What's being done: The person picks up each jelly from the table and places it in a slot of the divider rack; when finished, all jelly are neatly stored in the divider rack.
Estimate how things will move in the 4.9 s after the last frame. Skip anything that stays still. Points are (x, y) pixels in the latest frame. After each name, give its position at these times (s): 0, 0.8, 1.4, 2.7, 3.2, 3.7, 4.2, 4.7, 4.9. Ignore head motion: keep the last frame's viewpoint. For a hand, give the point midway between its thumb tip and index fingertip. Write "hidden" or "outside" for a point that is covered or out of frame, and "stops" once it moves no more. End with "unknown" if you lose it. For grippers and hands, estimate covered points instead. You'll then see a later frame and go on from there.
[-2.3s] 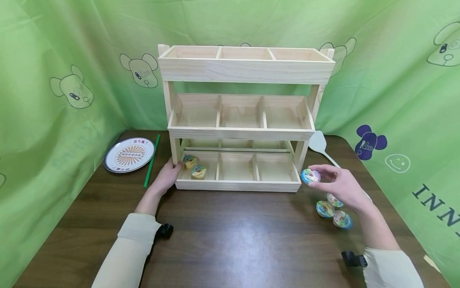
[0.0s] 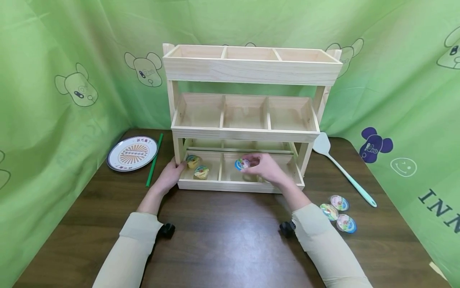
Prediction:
pink jelly cup: (243, 165) (231, 164) stops
right hand: (245, 167) (233, 167) (230, 166) (236, 162) (249, 159) (272, 164) (291, 171) (314, 179) (325, 183)

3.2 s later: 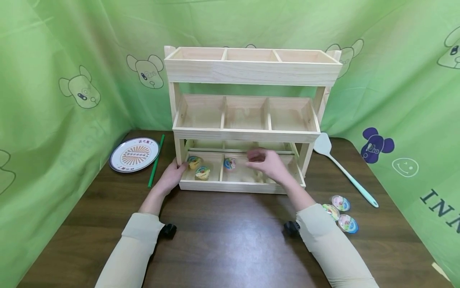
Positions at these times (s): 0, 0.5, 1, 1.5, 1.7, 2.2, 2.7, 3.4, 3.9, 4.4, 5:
pink jelly cup: (340, 203) (340, 203) (340, 203) (340, 203) (340, 203) (340, 203) (340, 203) (340, 200) (342, 194) (335, 189) (319, 183)
right hand: (250, 160) (273, 164) (292, 171) (315, 179) (326, 183) (345, 193) (345, 204) (342, 203) (345, 196) (338, 189) (321, 182)

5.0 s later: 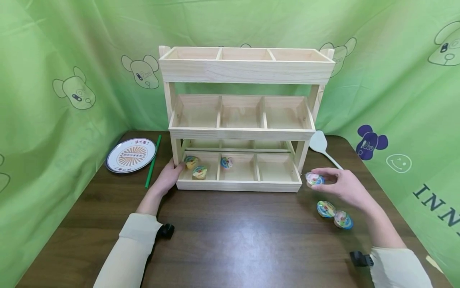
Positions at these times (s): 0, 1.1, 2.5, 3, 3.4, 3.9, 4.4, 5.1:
pink jelly cup: (315, 180) (286, 172) (258, 168) (249, 168) (244, 169) (240, 171) stops
right hand: (317, 180) (286, 174) (259, 170) (249, 171) (245, 171) (241, 174) (241, 175) (249, 166)

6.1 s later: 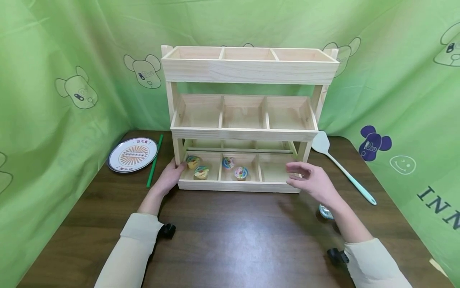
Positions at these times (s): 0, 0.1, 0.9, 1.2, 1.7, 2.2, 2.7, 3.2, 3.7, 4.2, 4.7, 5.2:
yellow jelly cup: (326, 212) (326, 212) (326, 212) (326, 212) (328, 211) (326, 209) (323, 202) (316, 193) (307, 186) (297, 178) (287, 172) (280, 170)
right hand: (291, 175) (294, 176) (325, 197) (327, 203) (330, 211) (328, 212) (324, 202) (318, 195) (309, 186) (299, 179) (289, 174) (283, 171)

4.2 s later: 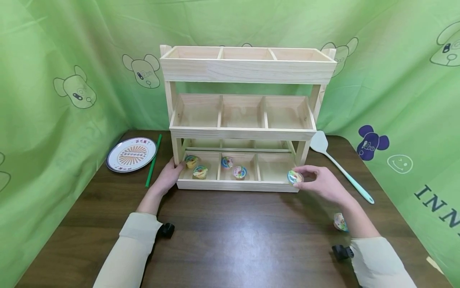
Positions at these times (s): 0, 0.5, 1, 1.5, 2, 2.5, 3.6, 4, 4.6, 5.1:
yellow jelly cup: (295, 177) (285, 172) (278, 169) (271, 165) (267, 164) (265, 164) stops
right hand: (298, 179) (288, 174) (281, 171) (274, 168) (270, 166) (268, 165) (266, 163) (267, 163) (281, 163) (300, 169)

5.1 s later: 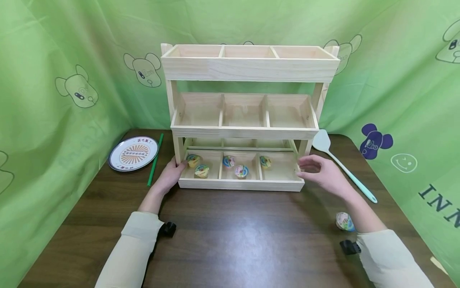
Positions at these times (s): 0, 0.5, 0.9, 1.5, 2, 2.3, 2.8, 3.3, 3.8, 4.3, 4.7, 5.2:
pink and blue jelly cup: (345, 222) (345, 222) (345, 222) (345, 222) (341, 219) (333, 217) (326, 210) (318, 210) (315, 207) (313, 208) (314, 197) (308, 185)
right hand: (303, 168) (322, 184) (334, 198) (345, 214) (343, 219) (337, 216) (328, 212) (323, 205) (318, 207) (314, 208) (315, 199) (309, 184)

